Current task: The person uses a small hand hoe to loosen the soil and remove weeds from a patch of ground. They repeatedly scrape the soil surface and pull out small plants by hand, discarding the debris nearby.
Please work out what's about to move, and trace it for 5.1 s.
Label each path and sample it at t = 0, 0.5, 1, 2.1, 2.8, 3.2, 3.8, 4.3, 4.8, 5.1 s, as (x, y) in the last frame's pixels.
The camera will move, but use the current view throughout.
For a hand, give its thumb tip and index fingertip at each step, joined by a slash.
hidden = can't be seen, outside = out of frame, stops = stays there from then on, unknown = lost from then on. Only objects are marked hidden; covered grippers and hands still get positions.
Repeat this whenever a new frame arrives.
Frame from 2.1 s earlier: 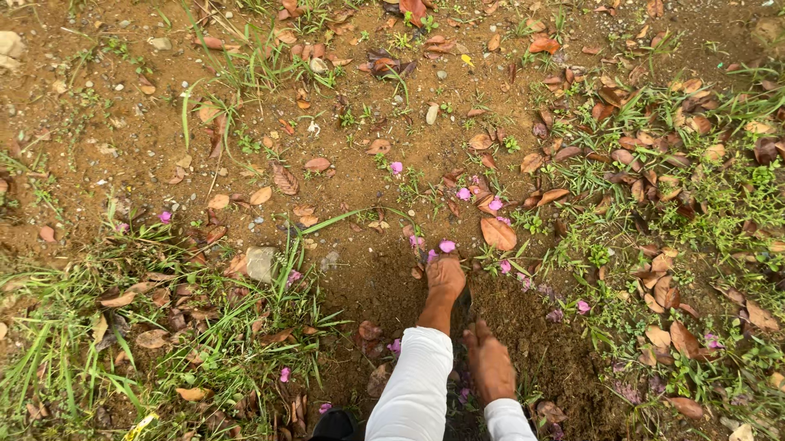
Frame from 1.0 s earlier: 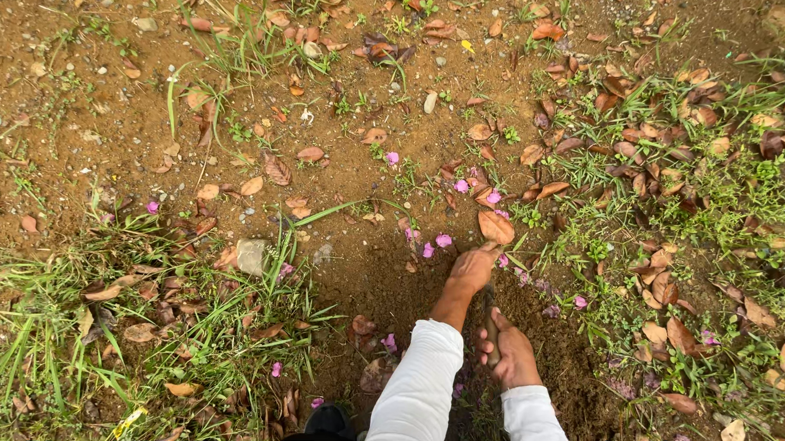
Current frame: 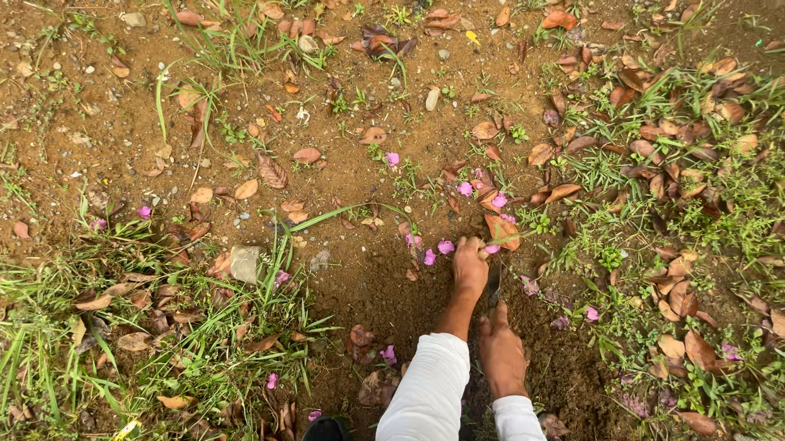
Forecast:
small metal hand hoe: (494, 288) (456, 288) (450, 307) (479, 317) (450, 301) (430, 286) (428, 280) (432, 271) (431, 272) (401, 267)
small bunch of green weeds: (495, 243) (399, 238) (393, 245) (487, 250) (420, 235) (425, 217) (438, 227) (425, 215) (378, 219) (390, 209)
left hand: (479, 252)/(480, 247) (405, 256)/(404, 254) (403, 269)/(398, 259) (477, 258)/(479, 252) (404, 244)/(405, 246) (413, 229)/(413, 221) (429, 240)/(429, 237) (418, 234)/(424, 236) (356, 215)/(366, 220) (378, 218)/(379, 215)
right hand: (485, 321)/(504, 302) (460, 318)/(472, 295) (453, 348)/(463, 328) (479, 346)/(483, 334) (449, 340)/(462, 315) (435, 315)/(446, 305) (435, 294)/(432, 293) (435, 297)/(446, 280) (443, 302)/(449, 285) (415, 290)/(420, 280)

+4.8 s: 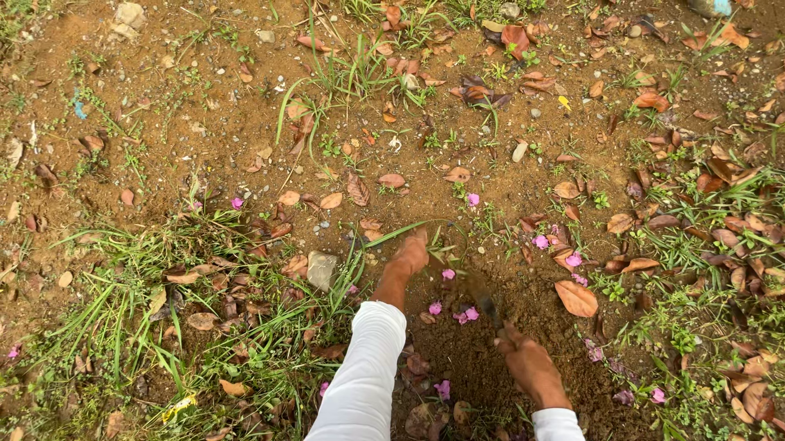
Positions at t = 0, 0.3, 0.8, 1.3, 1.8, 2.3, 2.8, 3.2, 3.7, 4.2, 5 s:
small metal hand hoe: (489, 309) (461, 298) (460, 290) (455, 288) (482, 294) (483, 295) (486, 295) (485, 295) (488, 297) (491, 303) (487, 305)
small bunch of green weeds: (437, 249) (448, 242) (467, 245) (462, 246) (436, 253) hidden hidden hidden hidden hidden hidden
left hand: (421, 242)/(428, 248) (441, 248)/(440, 246) (454, 247)/(449, 240) (447, 241)/(444, 252) (415, 252)/(413, 258) (447, 317)/(448, 277) (434, 294)/(441, 292) (441, 291)/(441, 293) (441, 285)/(437, 288) (467, 323)/(481, 310) (440, 338)/(440, 313)
right hand: (500, 341)/(504, 325) (475, 323)/(476, 315) (467, 304)/(472, 299) (465, 313)/(473, 299) (491, 318)/(496, 300) (501, 319)/(505, 321) (503, 307)/(510, 312) (505, 307)/(513, 313) (511, 310)/(520, 314) (502, 308)/(521, 311) (496, 322)/(503, 336)

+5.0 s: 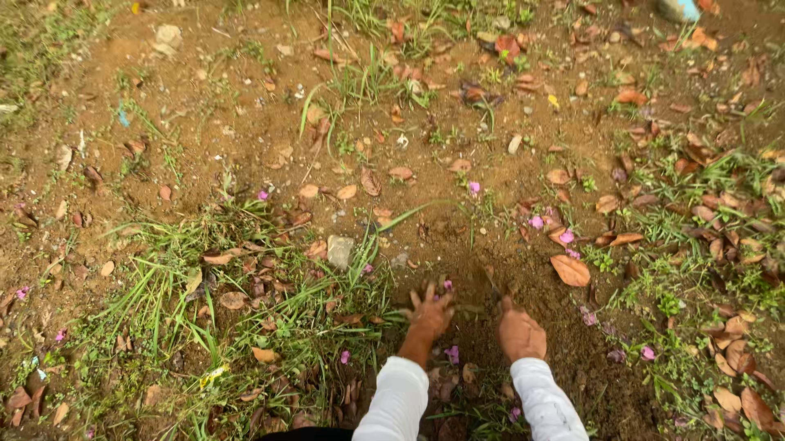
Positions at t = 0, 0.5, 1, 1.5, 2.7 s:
small metal hand hoe: (494, 288) (496, 323) (506, 332) (500, 324) (490, 313)
left hand: (452, 320)/(451, 298) (441, 336)/(441, 318) (491, 412)/(468, 336) (424, 375)/(458, 372) (428, 380)/(440, 336)
right hand: (504, 302)/(510, 317) (505, 342)/(511, 350) (531, 353)/(535, 356) (523, 337)/(526, 337) (515, 319)/(522, 321)

